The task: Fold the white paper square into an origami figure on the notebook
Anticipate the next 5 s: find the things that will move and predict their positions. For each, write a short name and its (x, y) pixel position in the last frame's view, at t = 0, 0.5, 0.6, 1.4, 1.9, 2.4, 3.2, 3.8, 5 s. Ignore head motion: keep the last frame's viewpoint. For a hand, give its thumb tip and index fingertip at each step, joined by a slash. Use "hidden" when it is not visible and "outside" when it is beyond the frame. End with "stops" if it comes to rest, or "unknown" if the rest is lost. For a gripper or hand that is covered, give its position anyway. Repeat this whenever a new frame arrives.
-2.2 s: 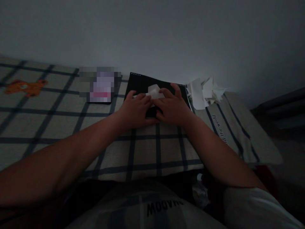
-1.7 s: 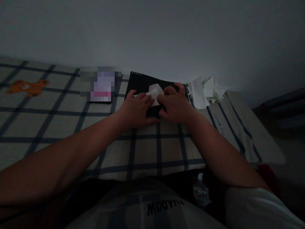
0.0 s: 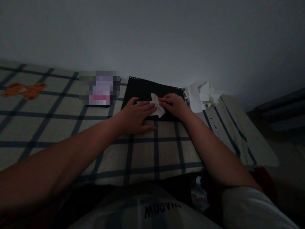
right hand: (159, 103)/(156, 101) (158, 106)/(155, 103) (158, 106)/(155, 103) (157, 106)/(153, 105) (158, 105)/(155, 103) (159, 103)/(156, 104) (156, 102)/(148, 99) (159, 104)/(155, 103) (160, 109)/(155, 103)

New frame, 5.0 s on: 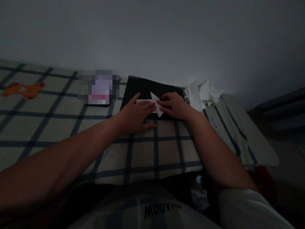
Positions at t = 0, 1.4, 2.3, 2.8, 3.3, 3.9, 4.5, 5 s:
white origami paper: (153, 105) (152, 106) (153, 105) (151, 99) (150, 96) stops
right hand: (160, 108)/(155, 102) (161, 113)/(156, 102) (161, 107)/(158, 104) (158, 110)/(157, 111) (157, 107)/(151, 105) (156, 111)/(148, 108) (154, 111)/(148, 106) (155, 109)/(149, 104)

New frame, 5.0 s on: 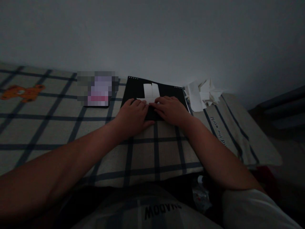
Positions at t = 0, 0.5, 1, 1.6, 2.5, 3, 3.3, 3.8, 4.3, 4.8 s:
left hand: (153, 121)/(148, 106) (153, 121)/(148, 105) (152, 119)/(147, 102) (153, 122)/(149, 105) (156, 115)/(148, 100) (154, 115)/(147, 100) (153, 114)/(146, 99) (161, 119)/(163, 100) (147, 103)/(146, 103) (151, 111)/(154, 105)
right hand: (156, 110)/(149, 105) (155, 110)/(149, 105) (160, 106)/(157, 105) (157, 109)/(151, 105) (155, 106)/(154, 101) (158, 107)/(157, 101) (158, 108)/(155, 100) (157, 109)/(154, 103) stops

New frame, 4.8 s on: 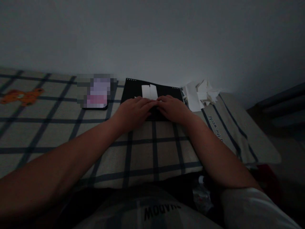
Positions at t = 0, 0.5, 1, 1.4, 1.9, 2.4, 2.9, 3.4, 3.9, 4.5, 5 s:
white origami paper: (150, 94) (150, 95) (150, 96) (150, 96) (151, 100) (151, 103) (151, 106) (152, 105) (153, 106) (155, 108) (157, 110)
left hand: (150, 112)/(153, 106) (149, 114)/(147, 104) (149, 115)/(146, 104) (149, 114)/(146, 104) (148, 111)/(144, 100) (145, 108)/(146, 101) (146, 109)/(146, 104) (145, 110)/(147, 105) (146, 110)/(148, 107) (151, 119)/(151, 109) (151, 119)/(153, 112)
right hand: (158, 108)/(151, 103) (157, 110)/(149, 105) (161, 108)/(159, 108) (163, 105)/(158, 104) (156, 111)/(152, 110) (161, 105)/(155, 98) (160, 108)/(155, 105) (164, 111)/(155, 104) (164, 104)/(160, 105) (161, 109)/(155, 107) (161, 109)/(158, 111)

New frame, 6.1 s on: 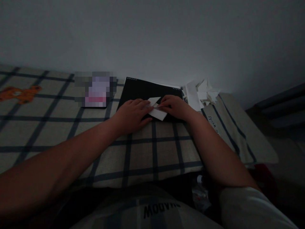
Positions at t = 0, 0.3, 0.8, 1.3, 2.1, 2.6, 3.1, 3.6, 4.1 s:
white origami paper: (156, 109) (157, 110) (157, 109) (151, 105) (149, 108) stops
left hand: (151, 118)/(153, 108) (151, 118)/(153, 109) (152, 120)/(154, 110) (145, 98)/(144, 93) (147, 104)/(146, 103) (148, 105)/(146, 103) (149, 107)/(147, 103) (148, 102)/(147, 100) (148, 103)/(146, 101)
right hand: (159, 108)/(157, 111) (159, 108)/(158, 111) (160, 106)/(159, 107) (157, 103)/(153, 102) (153, 102)/(152, 102) (153, 102)/(152, 103) (152, 103)/(152, 106) (152, 102)/(156, 108) (152, 102)/(157, 108)

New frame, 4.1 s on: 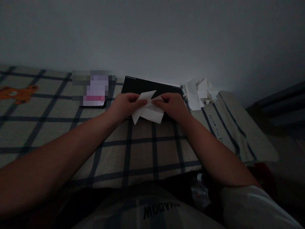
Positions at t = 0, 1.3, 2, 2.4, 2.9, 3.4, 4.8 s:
white origami paper: (148, 108) (149, 111) (149, 111) (148, 111) (152, 110) (155, 110) (150, 105)
left hand: (148, 102)/(146, 100) (146, 106)/(146, 103) (145, 107)/(146, 104) (145, 107)/(143, 107) (148, 107)/(146, 89) (154, 120)/(151, 112) (157, 126)/(151, 109)
right hand: (152, 101)/(157, 107) (152, 104)/(156, 109) (151, 103)/(155, 108) (150, 105)/(149, 106) (157, 104)/(156, 106) (158, 103)/(157, 103) (154, 114)/(149, 110)

